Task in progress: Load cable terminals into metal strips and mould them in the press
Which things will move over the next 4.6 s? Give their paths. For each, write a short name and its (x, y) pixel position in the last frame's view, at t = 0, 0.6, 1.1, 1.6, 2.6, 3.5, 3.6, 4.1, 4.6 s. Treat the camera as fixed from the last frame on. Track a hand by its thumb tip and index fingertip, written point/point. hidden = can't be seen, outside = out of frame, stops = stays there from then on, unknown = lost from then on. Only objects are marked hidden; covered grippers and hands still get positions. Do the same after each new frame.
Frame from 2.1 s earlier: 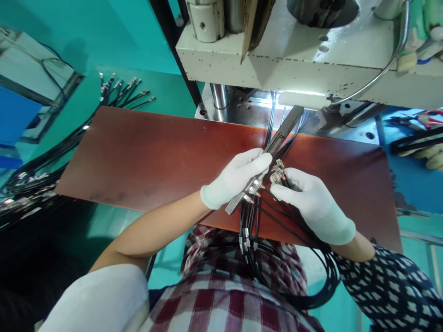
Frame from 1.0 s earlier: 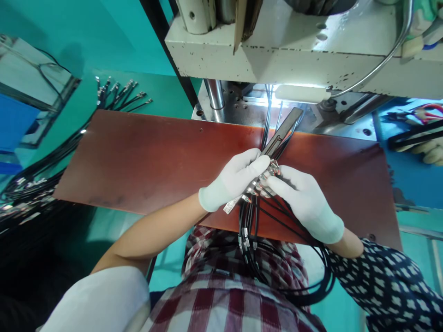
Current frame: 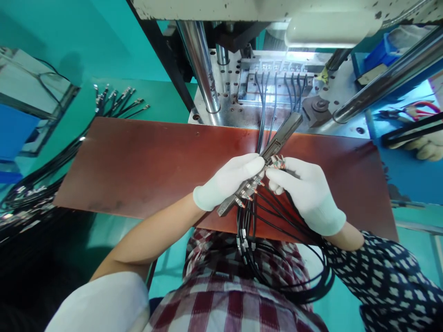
slotted metal strip: (260, 164) (260, 163) (263, 164) (263, 166) (263, 170) (258, 171) (258, 172) (258, 175) (257, 178)
bunch of black cables with terminals: (311, 242) (312, 238) (317, 240) (314, 239) (317, 239) (318, 235) (319, 235) (313, 235) (312, 234)
left hand: (266, 158)/(259, 178) (269, 159)/(256, 175) (268, 163)/(261, 176) (272, 171)/(256, 179) (272, 172)/(258, 181) (271, 168)/(260, 181) (272, 168)/(259, 181) (275, 173)/(257, 182) (275, 174)/(255, 183)
right hand: (268, 169)/(275, 184) (279, 168)/(275, 159) (275, 169)/(274, 174) (273, 164)/(279, 181) (281, 161)/(289, 179) (293, 159)/(297, 176) (291, 158)/(297, 175) (292, 166)/(287, 164) (297, 162)/(301, 177)

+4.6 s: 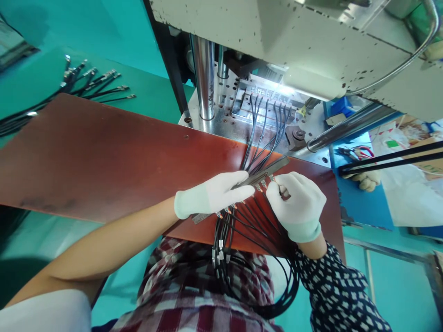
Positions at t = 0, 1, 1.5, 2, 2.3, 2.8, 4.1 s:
bunch of black cables with terminals: (283, 247) (280, 244) (276, 248) (274, 250) (273, 250) (272, 254) (272, 284)
left hand: (258, 189)/(239, 195) (257, 187)/(237, 192) (255, 184)/(237, 192) (254, 180)/(238, 191) (251, 183)/(239, 194) (249, 188)/(240, 196) (252, 180)/(236, 192)
right hand: (276, 180)/(278, 194) (270, 182)/(271, 188) (264, 186)/(265, 189) (255, 192)/(260, 192) (255, 189)/(258, 193) (247, 195)/(250, 203) (235, 205)/(240, 217)

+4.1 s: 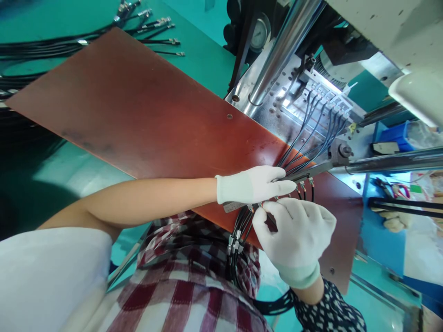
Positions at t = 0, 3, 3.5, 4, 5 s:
slotted metal strip: (278, 186) (282, 176) stops
slotted metal strip: (330, 97) hidden (286, 144) (281, 144) (288, 146)
bunch of black cables with terminals: (285, 290) (329, 244) stops
bunch of black cables with terminals: (241, 224) (296, 193) (218, 176) (196, 165) (195, 147)
left hand: (299, 186)/(276, 192) (340, 204)/(317, 213) (233, 191)/(237, 204) (201, 180)/(209, 198) (263, 131)/(268, 130)

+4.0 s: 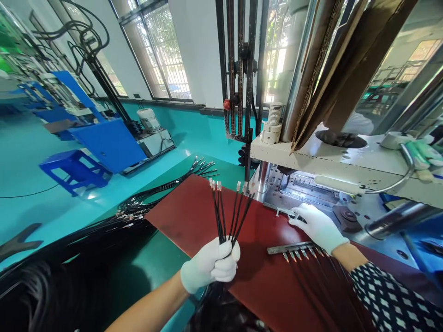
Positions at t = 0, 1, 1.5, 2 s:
slotted metal strip: (293, 246) (293, 246) (293, 246) (305, 245)
slotted metal strip: (291, 218) (296, 218) (290, 218) (299, 221)
bunch of black cables with terminals: (329, 295) (329, 295) (329, 295) outside
bunch of black cables with terminals: (227, 240) (226, 228) stops
left hand: (230, 246)/(236, 262) (270, 210)/(275, 208) (271, 214)/(273, 210) (304, 248)/(296, 243)
right hand: (290, 219)/(292, 214) (337, 211)/(324, 218) unknown

